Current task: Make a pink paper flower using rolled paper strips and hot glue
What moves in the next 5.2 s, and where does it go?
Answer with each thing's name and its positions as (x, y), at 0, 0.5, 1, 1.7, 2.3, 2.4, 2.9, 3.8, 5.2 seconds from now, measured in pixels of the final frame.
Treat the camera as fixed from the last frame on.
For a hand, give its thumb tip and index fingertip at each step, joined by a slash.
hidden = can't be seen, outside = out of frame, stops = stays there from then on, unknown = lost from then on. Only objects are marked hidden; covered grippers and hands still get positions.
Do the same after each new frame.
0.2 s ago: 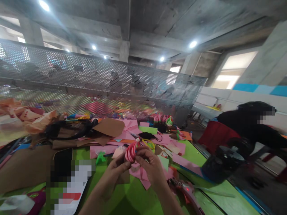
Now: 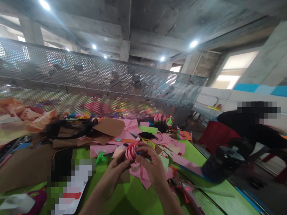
right hand: (138, 155)/(137, 153) (136, 158)/(134, 158) (137, 157)/(135, 158) (137, 157)/(135, 156) (135, 159)/(133, 159) stops

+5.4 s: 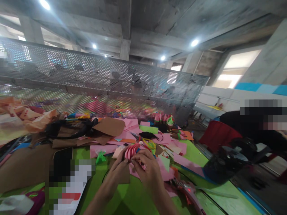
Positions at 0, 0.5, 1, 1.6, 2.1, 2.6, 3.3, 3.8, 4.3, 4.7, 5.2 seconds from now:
left hand: (128, 158)/(130, 147) (129, 158)/(129, 147) (131, 158)/(130, 148) (130, 158)/(130, 150) (129, 157)/(130, 150) (126, 157)/(129, 151) (125, 157)/(128, 150) (128, 158)/(130, 151) (128, 160)/(130, 152) stops
right hand: (134, 159)/(131, 161) (132, 161)/(129, 162) (138, 159)/(134, 155) (136, 159)/(132, 154) (136, 159)/(131, 153) (136, 159)/(132, 156) (134, 161)/(131, 162) (132, 160)/(129, 161) stops

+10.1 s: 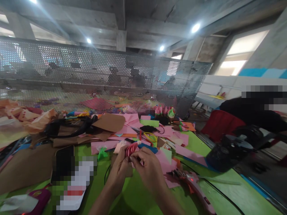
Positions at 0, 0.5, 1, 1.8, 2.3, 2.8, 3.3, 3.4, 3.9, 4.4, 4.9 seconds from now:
left hand: (128, 155)/(131, 146) (128, 155)/(132, 147) (129, 154)/(132, 147) (128, 154)/(131, 145) (130, 154)/(130, 145) (129, 155)/(129, 144) (129, 159)/(129, 144) (129, 158)/(128, 143) (128, 161)/(129, 144) (131, 155)/(127, 142) (135, 157)/(132, 145)

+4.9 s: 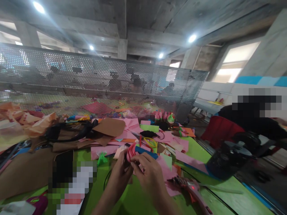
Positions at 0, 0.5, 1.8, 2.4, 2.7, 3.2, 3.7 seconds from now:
pink and red spiral paper flower: (131, 153) (133, 153) (129, 152) (128, 152) (125, 150) (125, 150) (122, 148)
left hand: (135, 162)/(133, 150) (135, 162)/(133, 151) (133, 161)/(129, 151) (131, 164)/(128, 150) (132, 159)/(127, 149) (132, 158)/(128, 150) (128, 158)/(125, 149)
right hand: (133, 162)/(131, 163) (137, 160)/(134, 164) (134, 162)/(129, 161) (131, 166)/(126, 164) (139, 159)/(135, 155) (139, 159)/(135, 155) (139, 157)/(136, 154)

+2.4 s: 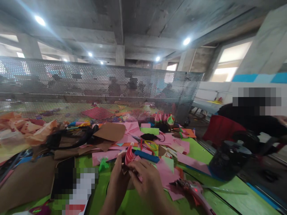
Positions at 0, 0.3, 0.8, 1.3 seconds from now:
pink and red spiral paper flower: (129, 156) (126, 154) (126, 154) (122, 152)
left hand: (132, 168)/(129, 155) (133, 163)/(128, 154) (133, 163)/(129, 154) (129, 162)/(126, 153)
right hand: (132, 171)/(127, 168) (140, 163)/(136, 159) (140, 162)/(136, 159) (140, 160)/(137, 158)

